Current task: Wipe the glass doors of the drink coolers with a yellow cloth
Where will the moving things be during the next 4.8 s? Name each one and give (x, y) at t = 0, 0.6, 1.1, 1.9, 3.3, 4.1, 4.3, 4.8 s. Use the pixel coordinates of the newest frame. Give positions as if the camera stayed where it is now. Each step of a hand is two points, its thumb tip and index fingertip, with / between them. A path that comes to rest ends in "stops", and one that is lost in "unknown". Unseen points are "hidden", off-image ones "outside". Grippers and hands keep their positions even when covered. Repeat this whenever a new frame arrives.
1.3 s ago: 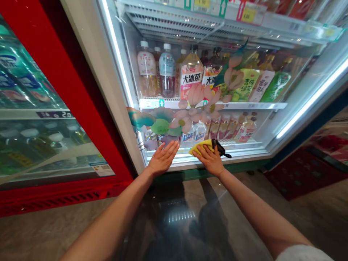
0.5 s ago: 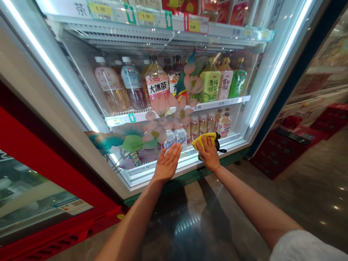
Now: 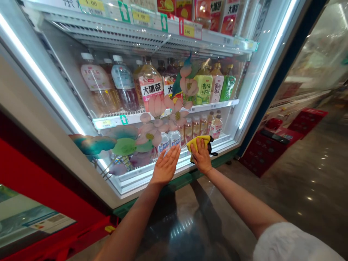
yellow cloth with black trim: (200, 144) (217, 132) (226, 130) (241, 125) (252, 118) (259, 100) (257, 105) (248, 105)
left hand: (174, 161)/(182, 149) (194, 153)/(202, 141) (205, 149)/(215, 138) (218, 142)/(227, 132) (232, 130)/(243, 120) (234, 123)/(246, 113) (234, 123)/(247, 113) (230, 121)/(244, 111)
right hand: (195, 154)/(190, 142) (211, 142)/(209, 130) (218, 140)/(218, 128) (230, 132)/(236, 121) (246, 123)/(251, 112) (252, 105)/(257, 92) (248, 110)/(253, 98) (240, 111)/(242, 100)

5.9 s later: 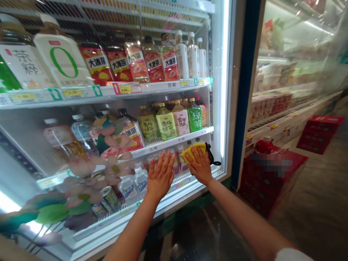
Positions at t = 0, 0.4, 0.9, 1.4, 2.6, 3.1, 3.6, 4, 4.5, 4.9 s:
yellow cloth with black trim: (196, 153) (187, 149) (171, 159) (152, 164) (123, 184) (95, 194) (62, 213) (48, 224) outside outside
left hand: (173, 170)/(174, 156) (163, 176)/(162, 161) (152, 184)/(144, 171) (126, 202)/(112, 189) (77, 229)/(54, 211) (58, 240)/(23, 225) (40, 250)/outside (34, 255)/outside outside outside
right hand: (189, 162)/(184, 153) (177, 157)/(175, 145) (161, 169)/(159, 155) (146, 176)/(137, 162) (115, 200)/(102, 190) (90, 210)/(71, 204) (60, 229)/(29, 232) (49, 240)/(12, 254) outside outside

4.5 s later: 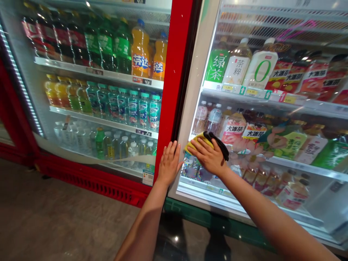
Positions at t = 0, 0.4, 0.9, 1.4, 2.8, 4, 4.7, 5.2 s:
yellow cloth with black trim: (203, 145) (191, 147) (189, 145) (194, 117) (245, 130) (302, 158) outside outside
left hand: (182, 160)/(180, 144) (175, 154)/(175, 140) (172, 148)/(171, 134) (178, 146)/(177, 131) (219, 152)/(221, 135) (266, 153)/(285, 139) (297, 152)/(329, 141) (312, 157)/outside
right hand: (196, 154)/(186, 147) (185, 157)/(173, 155) (184, 155)/(173, 153) (186, 130)/(178, 121) (231, 141)/(228, 127) (281, 162)/(284, 147) (323, 166)/(323, 150) (339, 174)/(334, 156)

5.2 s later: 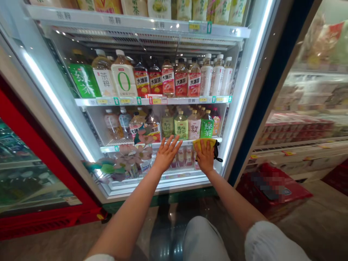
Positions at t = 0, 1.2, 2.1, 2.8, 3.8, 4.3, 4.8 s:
yellow cloth with black trim: (206, 149) (231, 133) (243, 116) (234, 117) (211, 115) (193, 113) (186, 112)
left hand: (171, 152)/(182, 141) (195, 144)/(208, 137) (204, 135)/(220, 130) (198, 134)/(212, 125) (181, 135)/(187, 117) (170, 135)/(169, 114) (163, 137)/(159, 117)
right hand: (198, 153)/(193, 142) (225, 140)/(223, 128) (235, 123)/(239, 107) (230, 124)/(225, 110) (204, 123)/(199, 112) (190, 120)/(186, 111) (176, 122)/(174, 110)

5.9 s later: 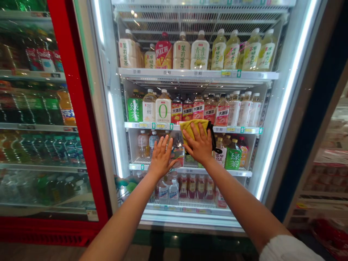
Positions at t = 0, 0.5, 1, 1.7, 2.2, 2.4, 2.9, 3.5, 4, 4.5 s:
yellow cloth with black trim: (196, 134) (188, 135) (185, 134) (170, 140) (157, 140) (167, 144) (161, 145) (134, 143) (112, 142) (113, 156)
left hand: (177, 159)/(172, 139) (174, 161)/(170, 141) (171, 158)/(166, 142) (186, 149)/(185, 134) (175, 145)/(169, 131) (184, 155)/(181, 137) (176, 156)/(175, 140) (152, 151)/(148, 137) (131, 148)/(124, 134) (129, 158)/(122, 144)
right hand: (185, 144)/(184, 131) (181, 145)/(175, 135) (175, 141)/(172, 129) (201, 140)/(198, 131) (196, 147)/(189, 137) (191, 149)/(186, 140) (182, 151)/(176, 140) (169, 153)/(165, 145) (155, 155)/(150, 146) (139, 154)/(137, 148)

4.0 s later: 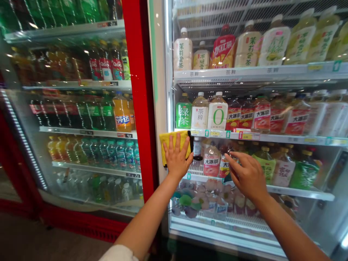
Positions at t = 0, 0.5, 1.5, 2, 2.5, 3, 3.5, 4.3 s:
yellow cloth with black trim: (176, 147) (174, 162) (163, 153) (167, 140) (184, 135) (200, 136) (218, 134) (255, 125)
left hand: (193, 154)/(190, 139) (188, 164)/(184, 150) (177, 153)/(173, 139) (181, 144)/(179, 129) (200, 144)/(201, 127) (217, 145)/(220, 128) (238, 143)/(244, 125) (276, 135)/(289, 113)
right hand: (231, 166)/(223, 155) (211, 164)/(205, 155) (214, 157)/(210, 150) (222, 152)/(215, 146) (235, 148)/(226, 139) (252, 148)/(239, 137) (274, 155)/(259, 141) (305, 163)/(285, 150)

